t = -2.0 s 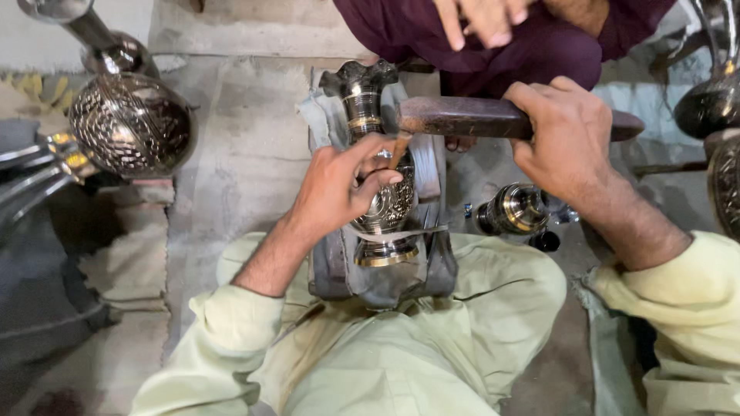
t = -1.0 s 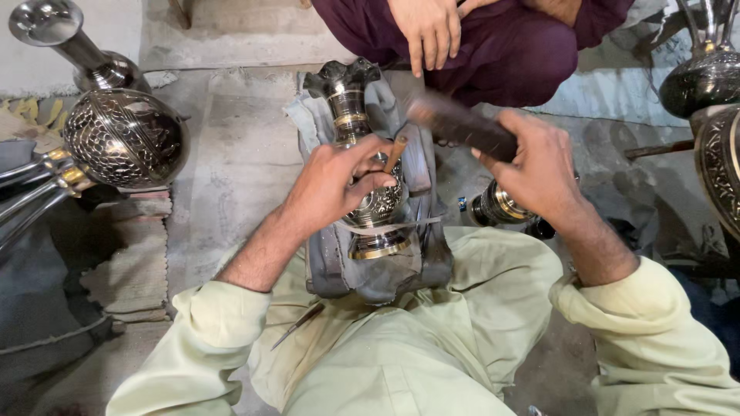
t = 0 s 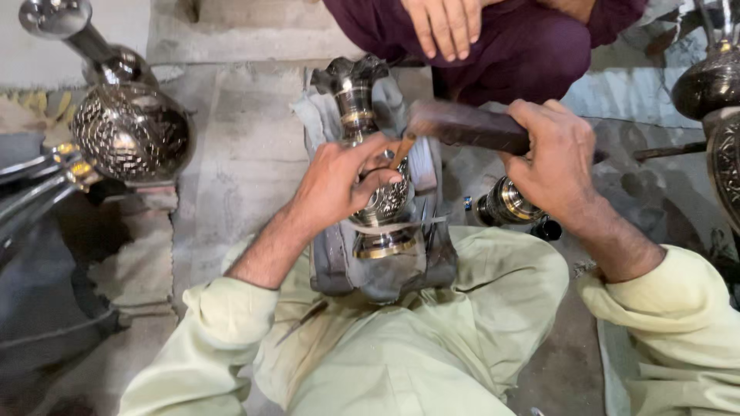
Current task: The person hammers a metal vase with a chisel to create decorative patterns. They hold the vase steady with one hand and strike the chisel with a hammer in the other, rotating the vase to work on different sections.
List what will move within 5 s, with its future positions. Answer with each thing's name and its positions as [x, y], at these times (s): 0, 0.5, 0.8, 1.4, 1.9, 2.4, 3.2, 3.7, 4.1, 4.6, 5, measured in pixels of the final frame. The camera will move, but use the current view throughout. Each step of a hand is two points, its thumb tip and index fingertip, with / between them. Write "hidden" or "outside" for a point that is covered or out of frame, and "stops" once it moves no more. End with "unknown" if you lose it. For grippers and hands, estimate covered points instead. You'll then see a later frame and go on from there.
engraved metal vase with fluted rim: [372, 169] [372, 169] [372, 169] [372, 169] [372, 169] [372, 169] [372, 169] [372, 169] [372, 169] [366, 161] [363, 146]
small orange-brown chisel: [399, 155] [398, 164] [398, 162] [408, 173] [408, 169] [409, 172] [408, 174] [404, 182] [369, 162] [319, 148] hidden
dark wooden mallet stick: [499, 133] [525, 103] [508, 125] [493, 172] [502, 161] [541, 140] [536, 147] [529, 175] [488, 190] [445, 212] [454, 188]
left hand: [401, 178]/[397, 145] [396, 181]/[395, 147] [395, 185]/[393, 153] [406, 191]/[409, 160] [403, 188]/[407, 161] [404, 188]/[409, 163] [402, 190]/[408, 163] [398, 199]/[407, 170] [385, 181]/[386, 149] [333, 163]/[324, 141] [344, 211]/[368, 190]
right hand: [500, 145]/[505, 126] [496, 136]/[515, 120] [513, 141]/[516, 125] [482, 195]/[492, 175] [502, 179]/[509, 152] [504, 160]/[521, 147] [502, 165]/[520, 153] [508, 166]/[528, 158] [478, 210]/[498, 190] [426, 233]/[434, 212] [419, 213]/[431, 207]

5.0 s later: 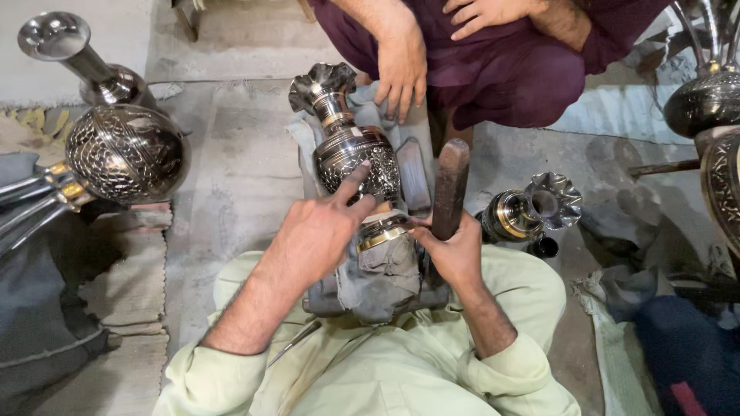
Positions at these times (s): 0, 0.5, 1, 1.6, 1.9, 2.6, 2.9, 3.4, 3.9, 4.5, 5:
engraved metal vase with fluted rim: [355, 164] [356, 162] [353, 162] [354, 164] [354, 166] [360, 191] [371, 185] stops
small orange-brown chisel: hidden hidden hidden [326, 263] [333, 264] [319, 237] [371, 196] [416, 202] stops
dark wooden mallet stick: [447, 203] [445, 204] [445, 201] [447, 201] [446, 202] [428, 242] [453, 249] [478, 235] [506, 227] [514, 231] [500, 225]
left hand: [338, 227]/[361, 206] [358, 224]/[374, 205] [349, 233]/[371, 211] [314, 284]/[320, 257] [331, 282]/[333, 254] [328, 257]/[326, 238] [371, 219]/[384, 184] [407, 219]/[418, 190] [408, 223]/[417, 195] stops
right hand: [414, 228]/[425, 222] [410, 229]/[422, 224] [410, 228]/[422, 222] [411, 228]/[424, 226] [411, 227]/[425, 225] [408, 273]/[417, 246] [445, 263]/[438, 241] [464, 257]/[476, 239] [491, 234]/[511, 206] [492, 232]/[512, 213] [490, 236]/[507, 213]

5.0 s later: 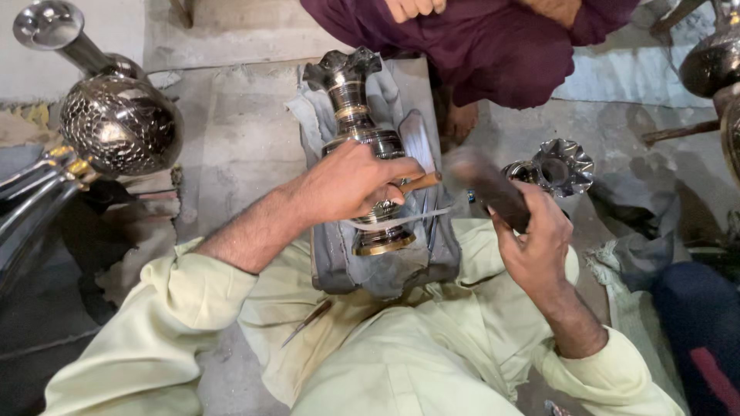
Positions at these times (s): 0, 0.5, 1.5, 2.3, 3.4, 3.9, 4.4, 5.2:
engraved metal vase with fluted rim: [365, 162] [365, 162] [365, 162] [358, 154] [345, 154] stops
small orange-brown chisel: [414, 185] [412, 193] [414, 191] [309, 182] [350, 165] [354, 163] [358, 165] [365, 167]
dark wooden mallet stick: [502, 199] [539, 204] [501, 205] [427, 194] [446, 149] [474, 124] [471, 120] [488, 123]
left hand: [404, 202]/[415, 176] [400, 208]/[414, 180] [386, 198]/[411, 183] [328, 200]/[313, 173] [356, 181]/[342, 153] [359, 179]/[343, 156] [358, 178]/[350, 155] [363, 184]/[361, 158]
right hand: [492, 211]/[509, 186] [506, 207]/[534, 178] [509, 228]/[515, 197] [410, 233]/[420, 207] [456, 161]/[458, 132] [472, 133]/[464, 103] [479, 122]/[473, 103] [488, 133]/[480, 107]

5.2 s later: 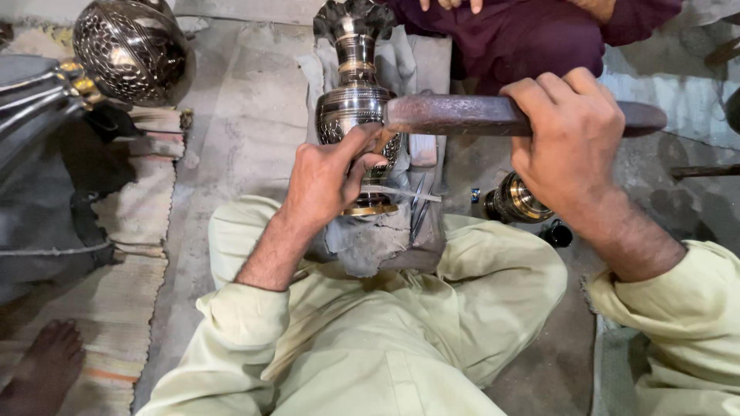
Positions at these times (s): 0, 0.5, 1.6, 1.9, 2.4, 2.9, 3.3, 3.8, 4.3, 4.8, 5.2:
small orange-brown chisel: [379, 141] [385, 144] [357, 141] [360, 140] [364, 140] [369, 139] [366, 147] [373, 149] [357, 138] [355, 130] [360, 134]
dark wooden mallet stick: [518, 117] [504, 115] [483, 94] [487, 88] [477, 73] [500, 91] [499, 72] [513, 115] [472, 129] [503, 87] [511, 79]
left hand: [374, 159]/[377, 130] [378, 159]/[383, 128] [354, 158]/[349, 125] [354, 156]/[352, 124] [361, 158]/[357, 128] [362, 159]/[360, 131] [353, 164]/[362, 132] [356, 164]/[360, 137] [360, 149]/[353, 117] [360, 150]/[350, 119] [361, 154]/[352, 124]
right hand: [515, 129]/[513, 97] [511, 128]/[515, 101] [475, 114]/[491, 87] [484, 98]/[481, 61] [493, 112]/[489, 69] [494, 98]/[503, 61] [493, 117]/[495, 79] [513, 135]/[494, 102] [476, 153]/[486, 123] [475, 112]/[466, 70] [485, 101]/[478, 59]

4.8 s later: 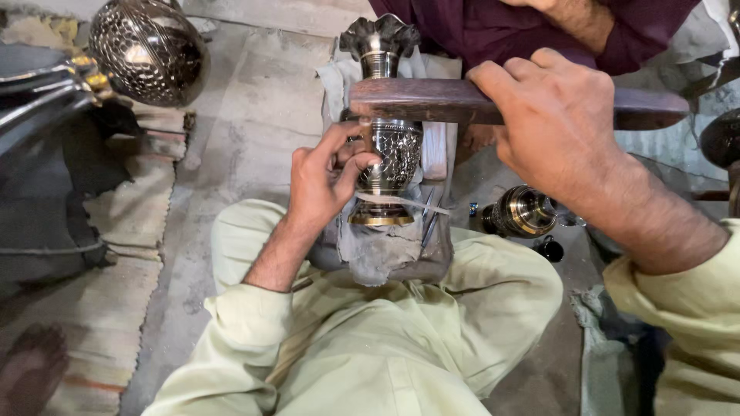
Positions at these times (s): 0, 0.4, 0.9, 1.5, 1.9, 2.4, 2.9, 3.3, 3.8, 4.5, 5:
small orange-brown chisel: [367, 138] [372, 141] [373, 144] [378, 143] [367, 143] [375, 144] [378, 148] [380, 147] [378, 143] [383, 143] [386, 151]
dark wooden mallet stick: [515, 104] [524, 97] [522, 99] [520, 109] [508, 76] [496, 104] [526, 107] [530, 113] [498, 85] [532, 105] [531, 112]
left hand: [370, 157]/[362, 127] [371, 161]/[365, 132] [366, 159]/[368, 127] [368, 162]/[376, 133] [358, 160]/[366, 128] [370, 160]/[372, 129] [360, 162]/[374, 133] [366, 162]/[374, 134] [376, 161]/[375, 131] [372, 160]/[381, 134] [369, 162]/[380, 138]
right hand: [486, 126]/[481, 86] [497, 116]/[495, 76] [509, 115]/[505, 84] [515, 128]/[509, 94] [510, 110]/[520, 73] [504, 122]/[495, 85] [518, 122]/[505, 88] [518, 130]/[504, 94] [505, 126]/[505, 79] [512, 119]/[512, 80] [525, 124]/[515, 90]

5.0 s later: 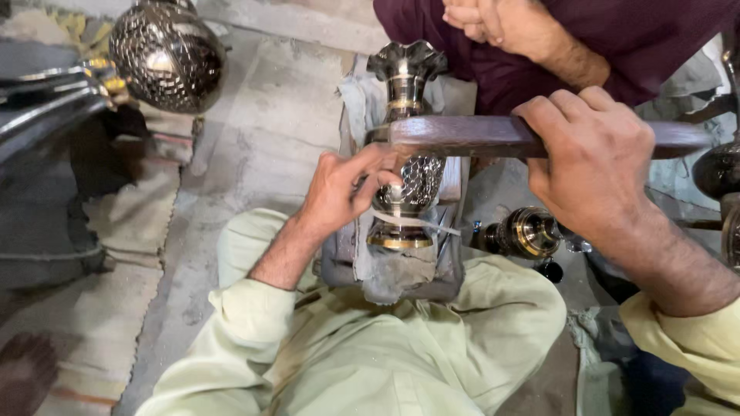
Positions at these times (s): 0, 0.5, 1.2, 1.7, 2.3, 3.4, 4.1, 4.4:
small orange-brown chisel: [399, 164] [402, 160] [407, 163] [409, 163] [390, 144] [411, 162] [411, 166] [403, 153]
dark wooden mallet stick: [543, 138] [526, 118] [541, 115] [552, 148] [518, 158] [529, 144] [534, 143] [525, 154]
left hand: [381, 174]/[394, 152] [392, 176]/[403, 145] [389, 178]/[404, 147] [389, 174]/[408, 150] [389, 158]/[394, 127] [393, 173]/[411, 148] [388, 176]/[409, 150] [396, 171]/[409, 139]
right hand: [536, 148]/[530, 116] [518, 138]/[537, 112] [529, 147]/[540, 118] [541, 158]/[542, 123] [529, 178]/[537, 150] [537, 151]/[542, 121] [541, 155]/[541, 127] [532, 171]/[534, 145]

